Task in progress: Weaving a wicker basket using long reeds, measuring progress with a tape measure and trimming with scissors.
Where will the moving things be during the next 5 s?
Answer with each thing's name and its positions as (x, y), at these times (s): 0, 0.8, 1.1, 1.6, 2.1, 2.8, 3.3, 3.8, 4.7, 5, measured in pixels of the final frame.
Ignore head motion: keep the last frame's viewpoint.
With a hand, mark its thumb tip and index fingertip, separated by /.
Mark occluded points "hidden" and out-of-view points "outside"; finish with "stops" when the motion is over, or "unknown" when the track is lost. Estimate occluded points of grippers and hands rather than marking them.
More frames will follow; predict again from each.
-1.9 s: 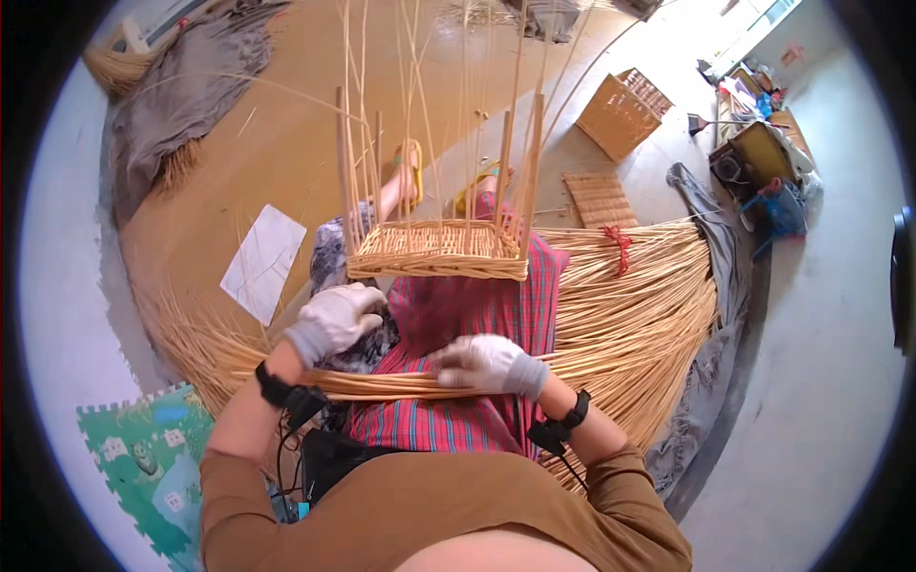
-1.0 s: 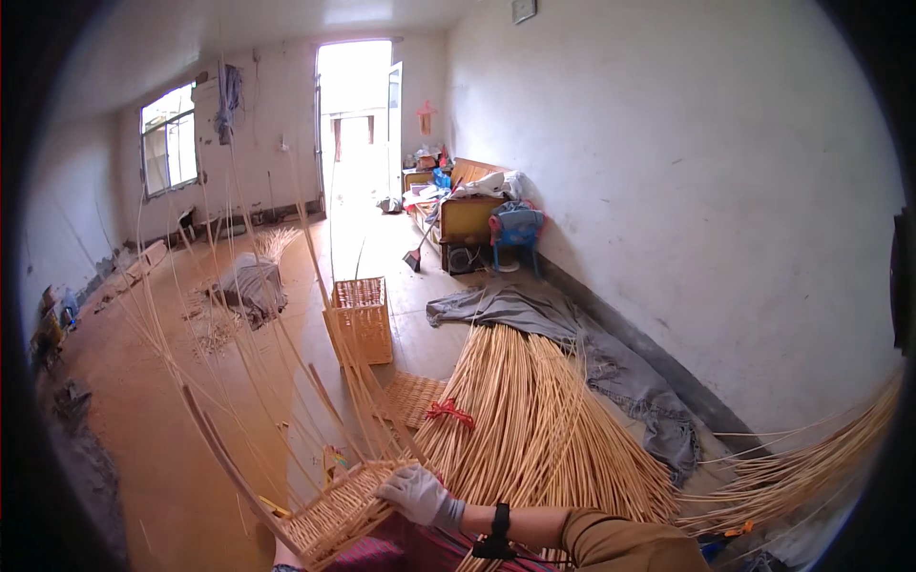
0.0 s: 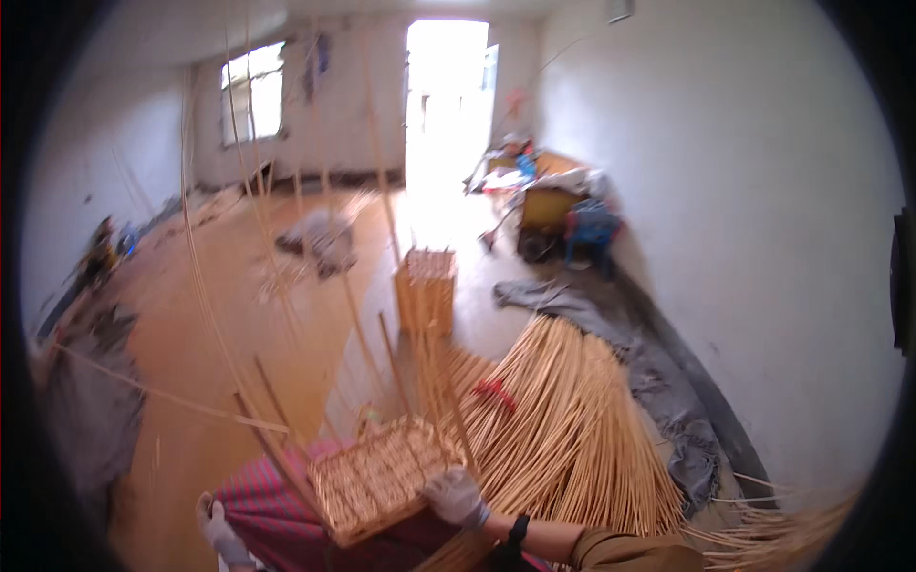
unfinished wicker basket: (381, 479) (362, 498) (361, 498) (362, 491) (348, 499) (353, 500) (354, 495) (354, 495) (353, 491) (358, 499)
long wicker reed: hidden hidden hidden hidden hidden hidden (352, 488) (362, 444) (379, 440) (412, 437)
left hand: (223, 503)/(213, 496) (317, 536)/(307, 537) (313, 538)/(300, 534) (372, 524)/(356, 483) (401, 518)/(383, 492) (402, 511)/(383, 497) (345, 557)/(340, 549) (392, 528)/(392, 526) (360, 499)/(349, 490) (385, 489)/(394, 496)
right hand: (429, 495)/(419, 488) (398, 523)/(384, 505) (393, 513)/(377, 503) (377, 459)/(395, 468) (371, 463)/(386, 468) (371, 476)/(375, 467) (435, 501)/(434, 497) (420, 482)/(416, 470) (461, 461)/(464, 452) (460, 455)/(461, 450)

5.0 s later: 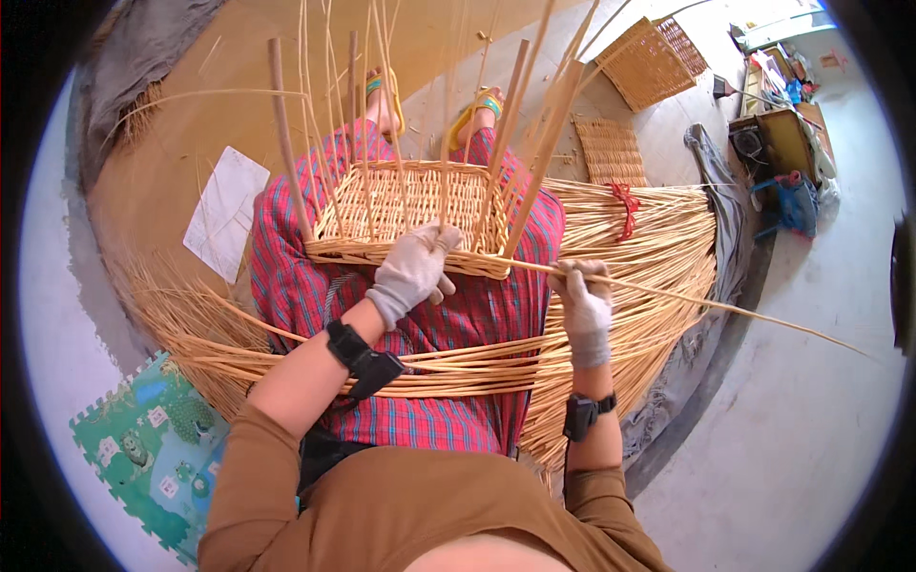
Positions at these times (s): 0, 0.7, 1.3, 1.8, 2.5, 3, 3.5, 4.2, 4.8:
long wicker reed: (615, 283) (493, 99) (635, 246) (667, 327) stops
long wicker reed: hidden hidden hidden (442, 353) (650, 293) (616, 285) (617, 263) (669, 234) (548, 127)
left hand: (458, 231)/(457, 238) (454, 234)/(453, 245) (475, 233)/(456, 244) (393, 265)/(398, 241) (387, 264)/(375, 221) (374, 253)/(366, 213) (436, 246)/(434, 249) (440, 214)/(430, 205) (484, 240)/(484, 239)
right hand: (570, 267)/(577, 263) (469, 114)/(496, 85) (601, 271)/(552, 265) (438, 350)/(442, 332) (553, 284)/(559, 276) (503, 265)/(511, 265) (487, 245)/(498, 228) (531, 257)/(523, 247) (537, 201)/(547, 174)

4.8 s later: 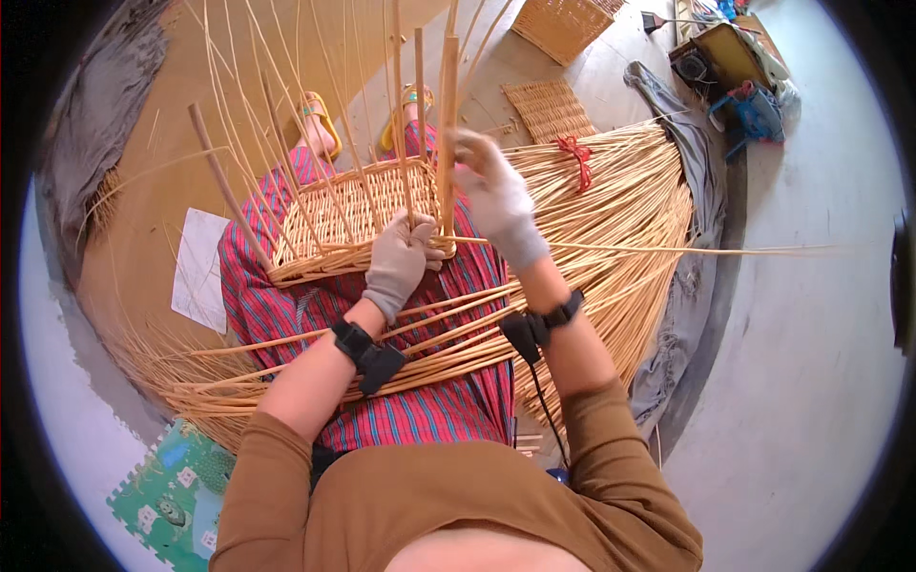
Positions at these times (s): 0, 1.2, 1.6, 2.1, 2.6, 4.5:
unfinished wicker basket: (358, 217) (355, 222) (361, 215) (338, 225) (367, 215) (360, 225)
long wicker reed: (458, 100) (273, 302) (228, 178) (391, 67) (449, 145) (449, 145)
left hand: (427, 224)/(428, 224) (438, 243)/(422, 194) (378, 201)/(386, 210) (409, 103)/(422, 101) (410, 255)/(413, 224) (353, 244)/(359, 249)
right hand: (463, 172)/(463, 143) (385, 269)/(375, 240) (412, 236)/(440, 204) (428, 213)/(440, 207) (443, 213)/(457, 200) (361, 194)/(349, 152)

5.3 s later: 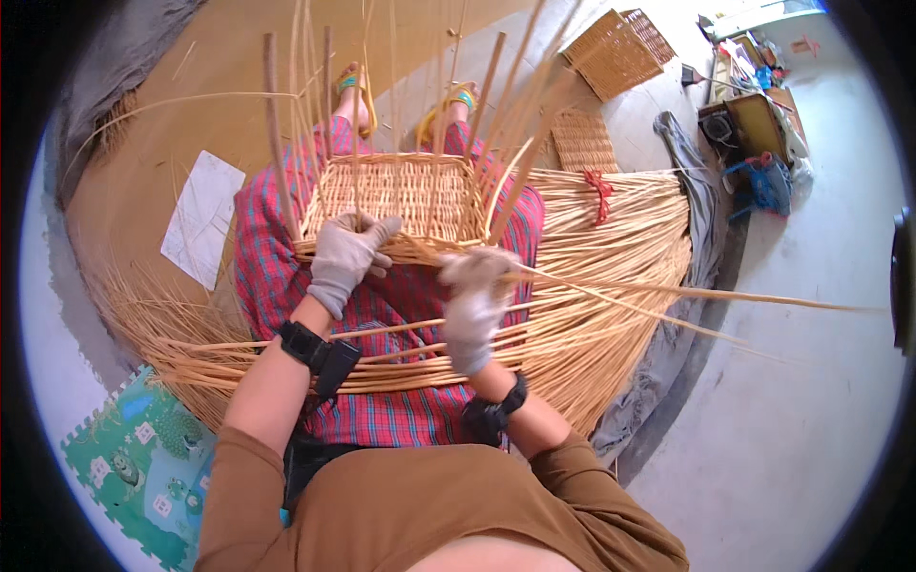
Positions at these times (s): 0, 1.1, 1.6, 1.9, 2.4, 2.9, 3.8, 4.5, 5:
unfinished wicker basket: (394, 206) (396, 205) (390, 207) (394, 206) (394, 206) (391, 205) (413, 207) (399, 206) (392, 203)
long wicker reed: (658, 289) (545, 131) (690, 218) (617, 270) stops
long wicker reed: hidden hidden hidden (417, 287) (568, 255) (556, 245) (346, 84) (598, 364) (616, 203)
left hand: (396, 220)/(383, 234) (440, 225)/(434, 239) (461, 226)/(437, 197) (375, 309)/(364, 305) (296, 242)/(291, 224) (300, 237)/(297, 214) (357, 222)/(361, 233) (368, 217)/(355, 231) (416, 222)/(416, 228)
right hand: (493, 252)/(479, 249) (516, 170)/(543, 139) (555, 238)/(543, 229) (412, 329)/(402, 330) (488, 248)/(499, 241) (475, 236)/(478, 236) (319, 119)/(342, 43) (434, 269)/(431, 264) (457, 218)/(473, 210)

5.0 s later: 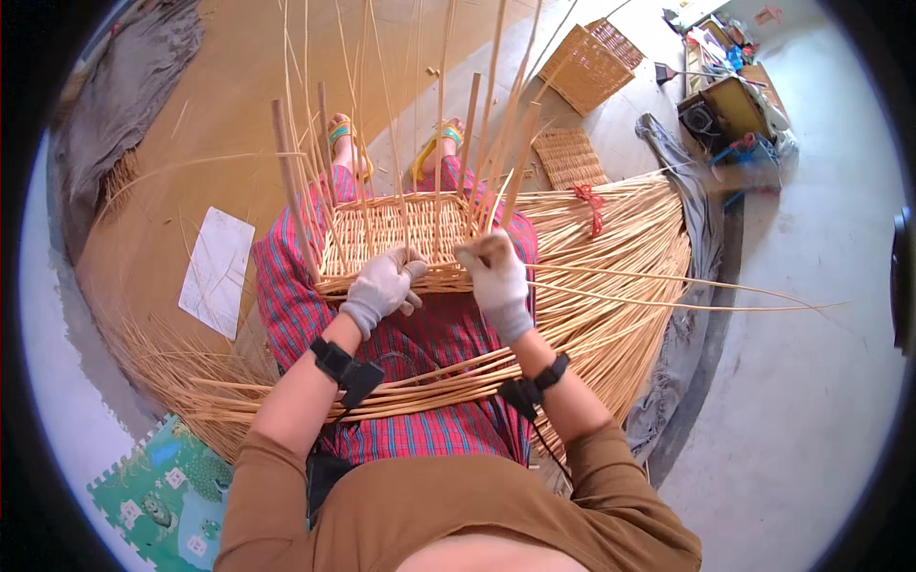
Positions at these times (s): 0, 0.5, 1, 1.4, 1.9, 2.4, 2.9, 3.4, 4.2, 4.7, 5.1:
unfinished wicker basket: (398, 243) (393, 243) (395, 244) (397, 245) (399, 244) (412, 246) (409, 241) (413, 250) (408, 245) (435, 245) (381, 246)
long wicker reed: (601, 214) (500, 237) (662, 356) (634, 322) (520, 121) hidden hidden hidden hidden hidden hidden
left hand: (421, 258)/(422, 263) (423, 263)/(421, 261) (426, 253)/(419, 248) (466, 248)/(460, 247) (465, 254)/(462, 261) (433, 268)/(444, 210) (432, 259)/(430, 221) (344, 295)/(336, 223) (374, 276)/(376, 228) (370, 275)/(365, 233) (344, 266)/(340, 225)
right hand: (459, 250)/(472, 241) (486, 230)/(473, 242) (501, 251)/(478, 282) (550, 272)/(562, 269) (504, 177)/(514, 138) (500, 254)/(530, 209) (444, 270)/(465, 211) (545, 316)/(544, 298) (383, 283)/(390, 227) (396, 281)/(391, 254) (561, 387)/(544, 390)

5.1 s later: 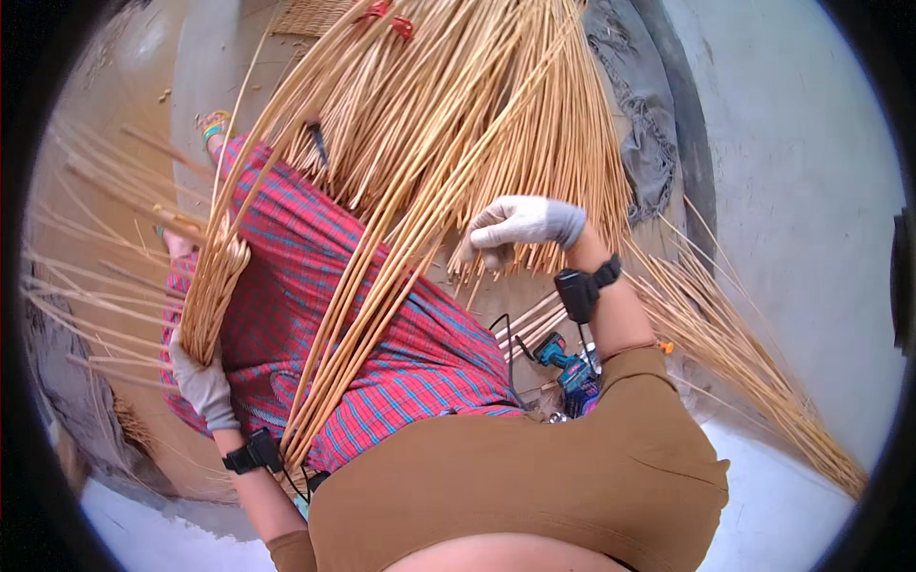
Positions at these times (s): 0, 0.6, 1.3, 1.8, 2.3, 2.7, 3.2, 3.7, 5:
unfinished wicker basket: (212, 293) (168, 320) (214, 298) (208, 288) (203, 296) stops
blue tape measure: hidden hidden hidden hidden (486, 280) (217, 376) (103, 138) (100, 127) (106, 105)
left hand: (211, 339)/(177, 324) (187, 375)/(146, 346) (231, 385)/(196, 362) (251, 370)/(217, 360) (246, 351)/(199, 334) (216, 379)/(210, 351) (76, 381)/(79, 390) (79, 366)/(75, 361) (76, 369)/(74, 374)
right hand: (468, 243)/(460, 254) (434, 338)/(425, 327) (359, 254)/(343, 242) (422, 256)/(412, 245) (476, 300)/(459, 281) (239, 371)/(173, 384) (123, 118)/(127, 96) (107, 124)/(90, 136) (115, 103)/(99, 118)

